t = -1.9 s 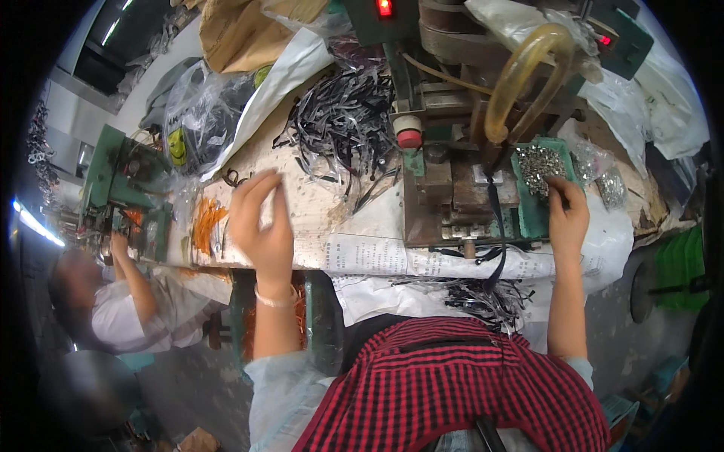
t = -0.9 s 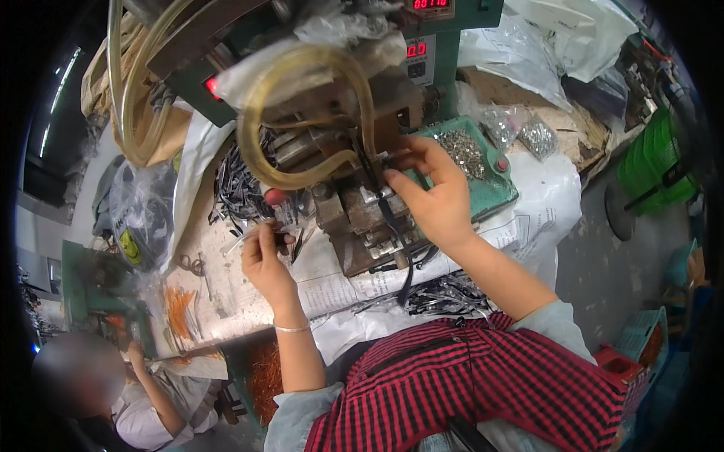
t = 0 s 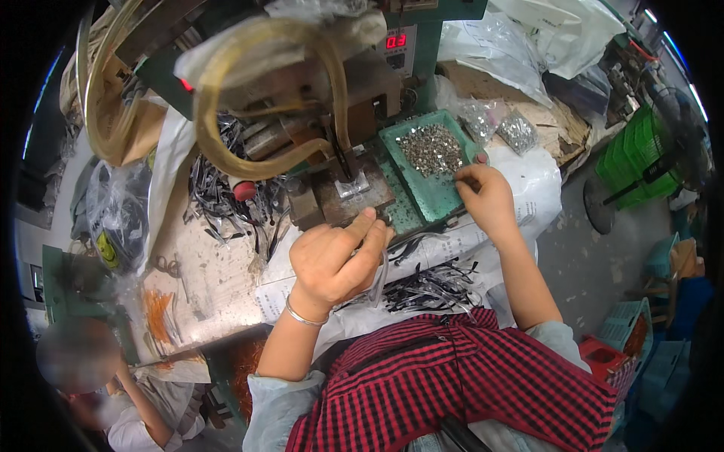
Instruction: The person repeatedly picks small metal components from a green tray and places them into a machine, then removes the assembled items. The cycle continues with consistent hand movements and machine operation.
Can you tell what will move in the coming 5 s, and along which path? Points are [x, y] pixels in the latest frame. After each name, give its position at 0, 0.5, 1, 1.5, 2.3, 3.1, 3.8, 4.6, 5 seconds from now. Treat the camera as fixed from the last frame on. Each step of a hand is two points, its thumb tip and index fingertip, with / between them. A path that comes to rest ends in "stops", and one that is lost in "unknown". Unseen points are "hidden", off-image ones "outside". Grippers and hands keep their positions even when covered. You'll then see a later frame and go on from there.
translucent grey eyeglass temple: hidden hidden [234, 249] [234, 230] [379, 239] [393, 237] [393, 237] hidden hidden
black eyeglass temple: hidden hidden hidden hidden hidden hidden [230, 246] [238, 235] [381, 236]
left hand: [381, 228]/[381, 226] [198, 258]/[197, 251] [230, 239]/[231, 249] [238, 219]/[240, 217] [381, 235]/[384, 230] [247, 283]/[240, 276] [222, 235]/[224, 238] [286, 217]/[279, 207] [388, 230]/[383, 225]
right hand: [462, 182]/[461, 172] [470, 168]/[466, 161] [477, 183]/[475, 175] [365, 172]/[377, 138] [466, 185]/[457, 164] [450, 177]/[453, 172] [482, 190]/[479, 181] [364, 204]/[365, 144] [444, 191]/[435, 178]

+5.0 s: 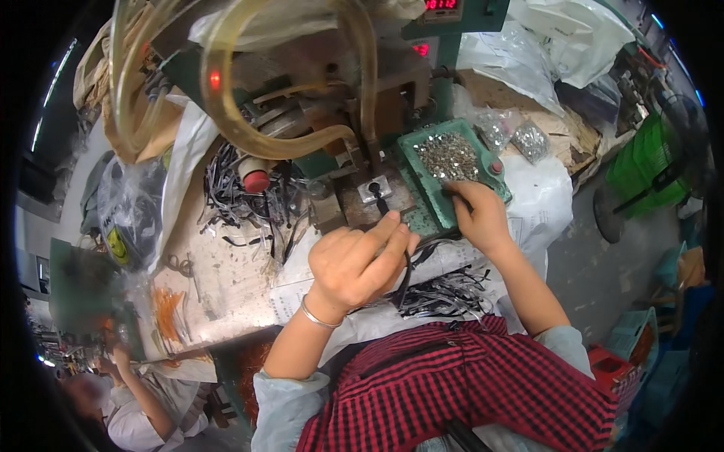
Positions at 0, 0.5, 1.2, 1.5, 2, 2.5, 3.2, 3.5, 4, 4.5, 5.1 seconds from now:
translucent grey eyeglass temple: hidden hidden [230, 234] [254, 267] [264, 231] [232, 247] [275, 276] [300, 290] [348, 316] [398, 273] [399, 278]
left hand: [406, 233]/[402, 228] [403, 239]/[404, 230] [242, 230]/[239, 239] [249, 256]/[250, 257] [241, 225]/[255, 223] [228, 236]/[236, 239] [195, 238]/[194, 239] [205, 221]/[203, 221] [347, 284]/[347, 275] [395, 228]/[409, 241] [397, 238]/[411, 251]
right hand: [459, 196]/[450, 183] [468, 190]/[470, 185] [469, 170]/[465, 160] [501, 203]/[500, 194] [383, 180]/[404, 130] [441, 177]/[443, 136] [489, 175]/[485, 160] [481, 191]/[476, 180] [450, 186]/[446, 172] [465, 174]/[462, 160] [458, 192]/[465, 189]

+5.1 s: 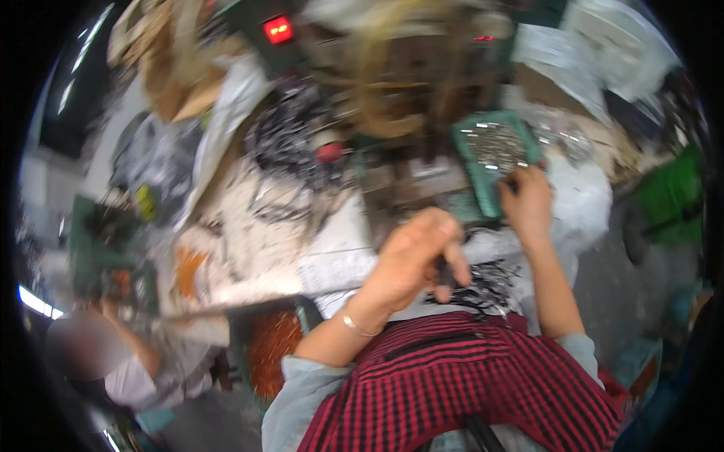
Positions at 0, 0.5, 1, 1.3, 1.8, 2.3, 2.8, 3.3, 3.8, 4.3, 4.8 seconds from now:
translucent grey eyeglass temple: [445, 260] [458, 226] [458, 226] [458, 226] hidden hidden hidden hidden hidden hidden hidden
black eyeglass temple: hidden hidden [207, 231] [231, 211] [260, 177] [280, 158] [448, 224] [451, 228] [456, 221] stops
translucent grey eyeglass temple: hidden hidden hidden hidden hidden hidden hidden hidden hidden [267, 176] [297, 193]
left hand: [448, 218]/[457, 235] [276, 223]/[279, 210] [209, 234]/[204, 226] [243, 219]/[243, 205] [258, 173]/[261, 171] [303, 138]/[300, 124] [431, 192]/[453, 211] [446, 199]/[462, 217] [256, 188]/[251, 186] [270, 177]/[274, 169] [285, 188]/[290, 181]
right hand: [505, 185]/[512, 184] [507, 161]/[509, 153] [543, 193]/[543, 185] [448, 154]/[450, 132] [441, 200]/[454, 130] [444, 184]/[421, 157] [518, 189]/[509, 174] [513, 187]/[516, 181] [511, 167]/[511, 157] [521, 202]/[519, 191] [446, 156]/[458, 118]

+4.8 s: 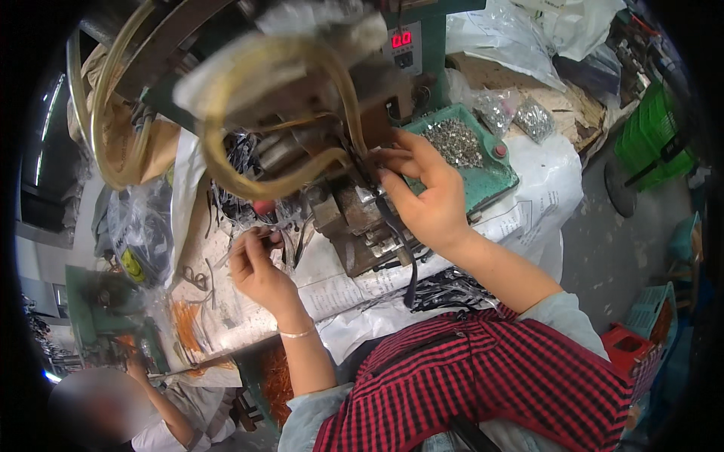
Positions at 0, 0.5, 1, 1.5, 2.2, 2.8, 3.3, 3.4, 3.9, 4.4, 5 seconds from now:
translucent grey eyeglass temple: [258, 240] [257, 221] [401, 238] [407, 240] [407, 240] [407, 240] hidden hidden hidden hidden hidden
translucent grey eyeglass temple: hidden hidden hidden hidden [213, 218] [257, 245] [395, 237] [407, 237] [406, 241] [417, 243] [417, 243]
left hand: [248, 237]/[252, 229] [258, 217]/[253, 208] [400, 227]/[403, 226] [330, 301]/[327, 287] [214, 215]/[205, 207] [241, 247]/[238, 240] [401, 241]/[397, 236] [406, 234]/[406, 228] [410, 230]/[405, 225] [195, 274]/[192, 270] [227, 250]/[229, 252]
right hand: [386, 173]/[389, 132] [378, 200]/[390, 129] [476, 159]/[474, 146] [474, 182]/[472, 176] [476, 166]/[479, 161] [377, 181]/[384, 150] [435, 177]/[427, 148] [455, 185]/[446, 165] [466, 183]/[472, 176] [477, 170]/[479, 165] [466, 174]/[469, 174]

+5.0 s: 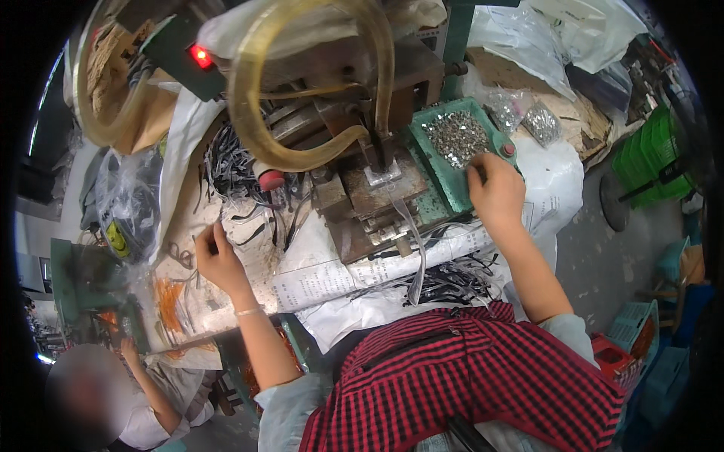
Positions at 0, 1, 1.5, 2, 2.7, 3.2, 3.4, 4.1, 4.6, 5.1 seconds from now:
translucent grey eyeglass temple: [218, 221] [365, 216] [412, 227] [413, 232] [413, 232] [413, 232] hidden hidden hidden hidden
black eyeglass temple: hidden hidden hidden hidden [222, 245] [238, 205] [226, 214] [407, 231] [413, 229] [415, 229]
left hand: [217, 226]/[218, 229] [369, 223]/[367, 225] [411, 211]/[410, 214] [238, 247]/[234, 239] [230, 254]/[226, 246] [258, 201]/[257, 208] [229, 203]/[227, 199] [409, 215]/[410, 213] [409, 208]/[413, 206] [238, 276]/[238, 268]
right hand: [472, 169]/[475, 169] [424, 186]/[416, 140] [492, 164]/[489, 153] [496, 172]/[496, 166] [499, 185]/[496, 174] [393, 161]/[406, 129] [385, 164]/[398, 131] [451, 161]/[443, 149] [482, 169]/[481, 162] [484, 163]/[483, 153]

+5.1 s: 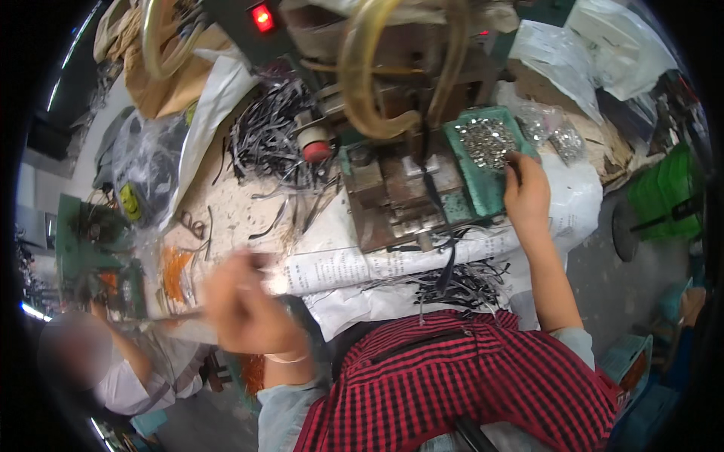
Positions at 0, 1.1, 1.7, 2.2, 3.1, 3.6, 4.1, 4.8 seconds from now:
translucent grey eyeglass temple: hidden [276, 195] [434, 232] [435, 231] [437, 232] [437, 232] hidden hidden
dark eyeglass temple: hidden hidden hidden hidden [267, 181] [273, 201] [428, 223] [439, 222]
left hand: [257, 253]/[259, 245] [274, 190]/[276, 184] [431, 213]/[442, 209] [428, 238]/[437, 223] [276, 183]/[278, 172] [298, 192]/[292, 185] [435, 223]/[437, 222] [405, 276]/[408, 265]
right hand: [509, 171]/[510, 162] [424, 154]/[441, 117] [495, 138]/[503, 107] [491, 180]/[496, 175] [533, 199]/[533, 189] [428, 158]/[441, 121] [455, 166]/[459, 109] [494, 176]/[499, 172]

